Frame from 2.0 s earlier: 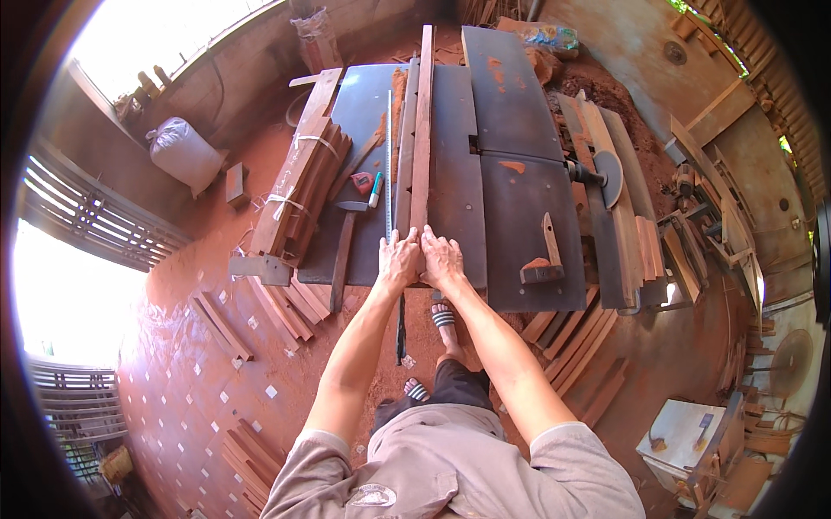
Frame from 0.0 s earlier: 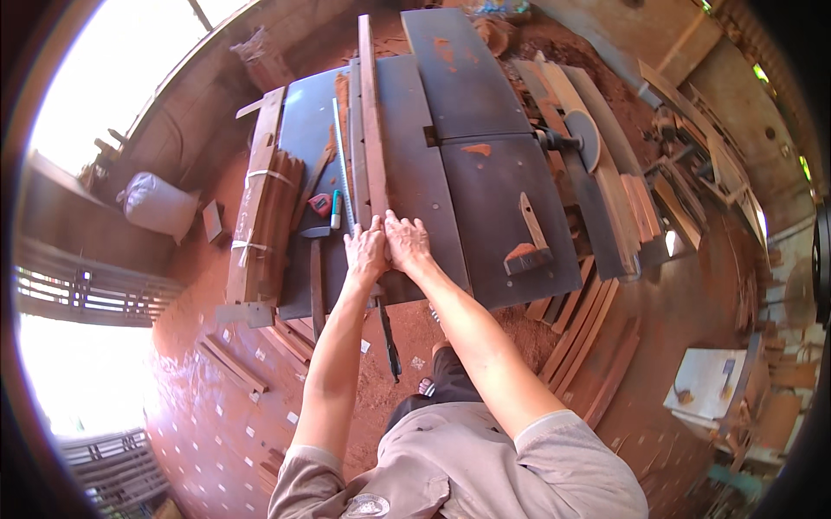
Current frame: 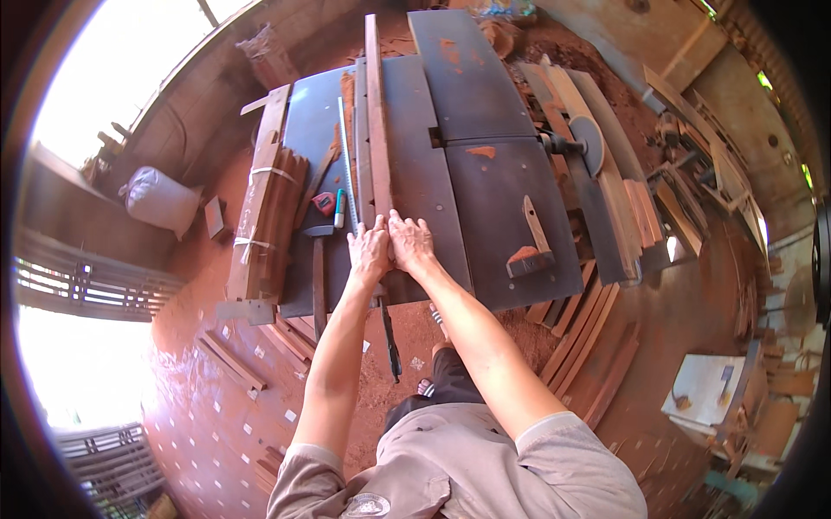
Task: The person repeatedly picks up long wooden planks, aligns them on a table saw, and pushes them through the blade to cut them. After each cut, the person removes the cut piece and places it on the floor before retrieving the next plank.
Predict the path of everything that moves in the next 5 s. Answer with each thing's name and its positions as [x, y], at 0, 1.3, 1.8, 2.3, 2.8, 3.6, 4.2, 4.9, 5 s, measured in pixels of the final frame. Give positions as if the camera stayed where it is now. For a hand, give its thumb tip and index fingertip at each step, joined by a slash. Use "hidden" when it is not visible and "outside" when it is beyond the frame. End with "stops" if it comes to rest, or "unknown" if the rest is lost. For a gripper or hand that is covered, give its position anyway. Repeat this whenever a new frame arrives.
long reddish wooden plank: [378, 117] [369, 101] [369, 96] [369, 90] [368, 86] [372, 83] [374, 77] [377, 66] [372, 65]
left hand: [390, 264]/[386, 227] [390, 239]/[386, 208] [387, 231]/[384, 200] [383, 224]/[379, 191] [386, 217]/[378, 185] [378, 201]/[374, 168] [377, 193]/[374, 156] [378, 177]/[377, 148] [375, 176]/[373, 148]
right hand: [397, 256]/[393, 219] [401, 240]/[393, 196] [399, 229]/[392, 190] [397, 200]/[395, 173] [398, 191]/[397, 164] [419, 212]/[437, 172] [425, 204]/[448, 167] [439, 191]/[465, 155] [439, 190]/[464, 154]

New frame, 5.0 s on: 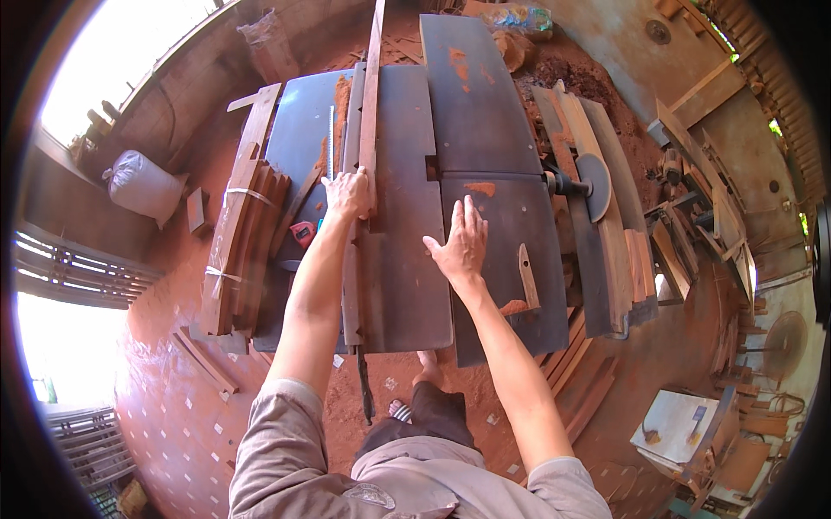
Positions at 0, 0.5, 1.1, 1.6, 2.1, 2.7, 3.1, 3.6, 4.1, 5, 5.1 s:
long reddish wooden plank: [370, 80] [373, 75] [369, 67] [374, 54] [372, 54] [302, 228] [314, 257] [292, 442] [350, 421] [298, 433] [309, 427]
left hand: [360, 210]/[361, 178] [362, 203]/[363, 172] [358, 191]/[360, 156] [354, 153]/[359, 123] [358, 82]/[349, 80] [263, 461]/[239, 415] [361, 475]/[349, 461] [261, 489]/[252, 484] [348, 503]/[323, 477] [387, 508]/[358, 495] [388, 507]/[355, 491]
right hand: [429, 239]/[462, 201] [435, 233]/[467, 197] [436, 214]/[467, 178] [458, 188]/[487, 156] [439, 175]/[470, 147] [332, 140]/[312, 153] [297, 270]/[299, 257] [360, 450]/[333, 431] [404, 429]/[389, 415] [380, 339]/[376, 324] [401, 409]/[396, 401]

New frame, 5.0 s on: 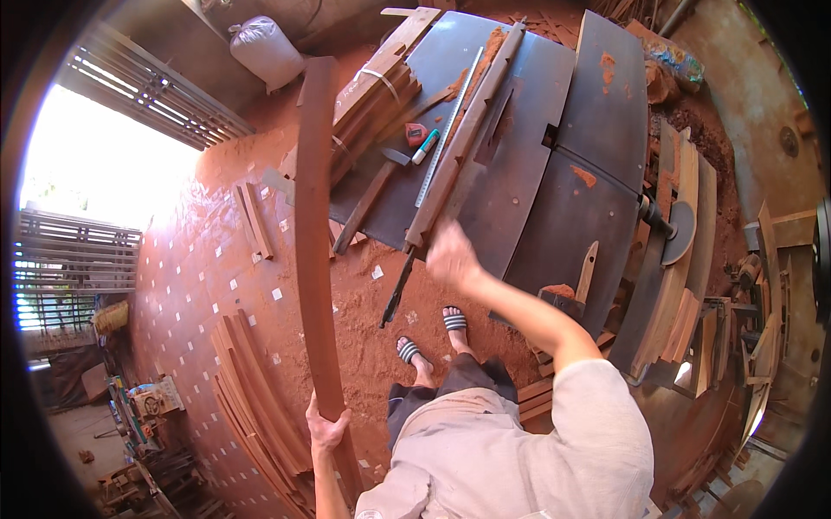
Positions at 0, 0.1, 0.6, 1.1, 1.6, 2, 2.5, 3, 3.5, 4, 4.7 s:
long reddish wooden plank: [316, 298] [328, 299] [385, 309] [401, 323] [402, 318] [405, 308] [412, 288] [419, 273] [426, 262] [425, 272] [430, 254]
left hand: [349, 410]/[331, 384] [350, 410]/[331, 378] [368, 405]/[363, 371] [376, 403]/[374, 383] [379, 387]/[377, 386] [373, 368]/[378, 380] [381, 342]/[386, 361] [387, 329]/[390, 347] [392, 318]/[396, 331] [351, 433]/[352, 438] [361, 409]/[360, 418]
right hand: [436, 255]/[439, 241] [420, 324]/[419, 317] [403, 301]/[403, 294] [433, 245]/[455, 239] [431, 238]/[453, 241] [433, 227]/[453, 233] [447, 202]/[462, 204] [452, 187]/[467, 192] [461, 173]/[475, 180] stops

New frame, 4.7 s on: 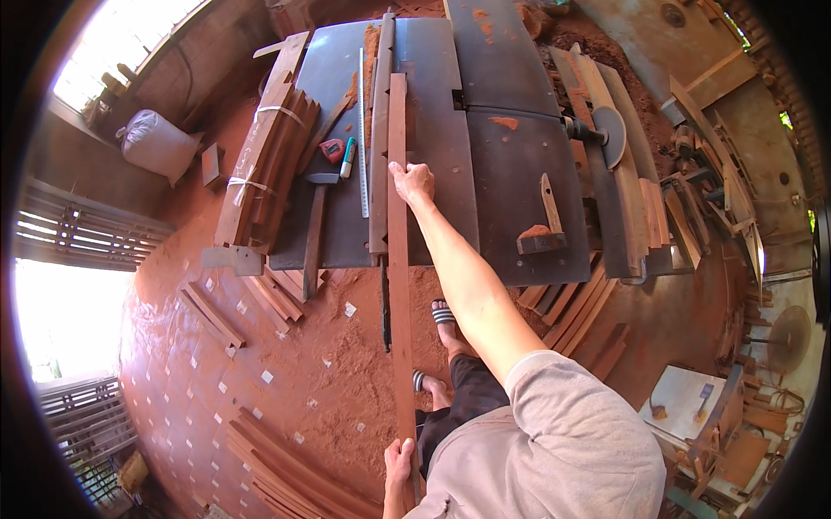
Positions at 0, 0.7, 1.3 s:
long reddish wooden plank: [399, 257] [399, 242] [396, 213]
left hand: [410, 440]/[414, 449] [406, 396]/[407, 413] [402, 348]/[405, 371]
right hand: [393, 165]/[407, 168] [391, 209]/[409, 208] [390, 212]/[408, 216]

